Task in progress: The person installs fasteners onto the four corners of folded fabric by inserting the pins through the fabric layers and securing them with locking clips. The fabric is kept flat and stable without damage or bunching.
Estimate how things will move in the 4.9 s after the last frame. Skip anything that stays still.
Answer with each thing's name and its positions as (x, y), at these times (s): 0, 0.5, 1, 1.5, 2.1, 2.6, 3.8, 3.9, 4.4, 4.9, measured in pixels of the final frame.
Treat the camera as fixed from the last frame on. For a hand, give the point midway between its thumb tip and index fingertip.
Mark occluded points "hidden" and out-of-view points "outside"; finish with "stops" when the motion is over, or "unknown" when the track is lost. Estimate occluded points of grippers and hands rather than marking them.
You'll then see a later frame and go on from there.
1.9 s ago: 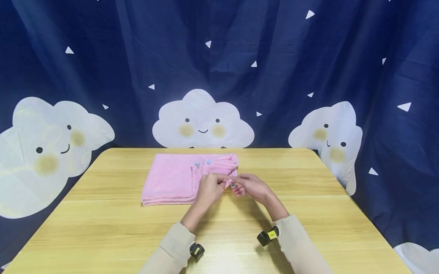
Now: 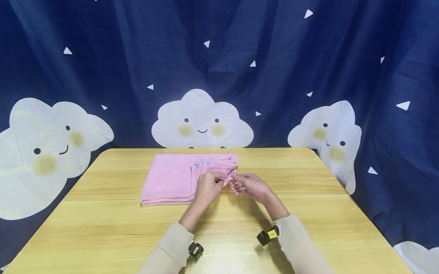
blue round fastener: (233, 186) (233, 185) (232, 185) (218, 194) (201, 205) (202, 207) hidden hidden (224, 177) (226, 176)
left hand: (224, 180) (225, 181) (225, 183) (226, 184) (213, 190) (204, 205) (220, 186) (220, 182) (222, 175) (224, 176)

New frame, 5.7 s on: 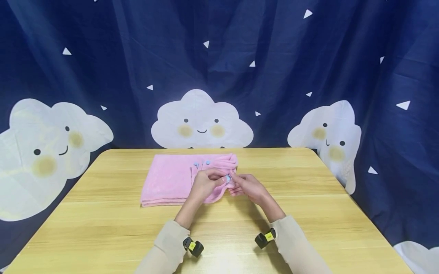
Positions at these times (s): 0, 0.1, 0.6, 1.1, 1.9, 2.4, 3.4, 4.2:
blue round fastener: (228, 179) (228, 179) (230, 181) (231, 183) (233, 189) (238, 196) stops
blue round fastener: (207, 163) (207, 163) (207, 163) (207, 163) (207, 163) (207, 163) (207, 163) (217, 170)
blue round fastener: (198, 167) (198, 167) (198, 167) (198, 167) (198, 167) (198, 167) (200, 166) (208, 169)
left hand: (225, 178) (225, 178) (226, 179) (227, 181) (231, 193) (225, 184) (206, 171) (211, 181)

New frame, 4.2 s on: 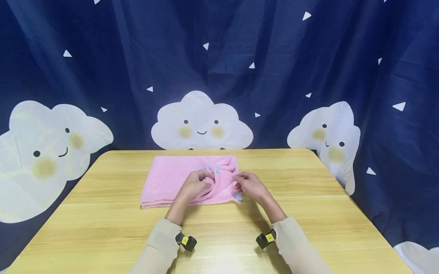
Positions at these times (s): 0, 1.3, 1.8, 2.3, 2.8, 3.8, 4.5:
blue round fastener: (217, 171) (229, 195) (228, 195) (228, 195) (228, 195) (228, 195) hidden
blue round fastener: (208, 170) (213, 179) (217, 180) (224, 185) (225, 182) (233, 187) (233, 192)
blue round fastener: (202, 170) (202, 170) (202, 170) (202, 170) (209, 173) (223, 180) (235, 188)
left hand: (211, 182) (217, 182) (214, 185) (220, 188) (213, 177) (218, 182) (231, 188)
right hand: (232, 179) (233, 193) (234, 194) (228, 187) (230, 181) (235, 188) (235, 184)

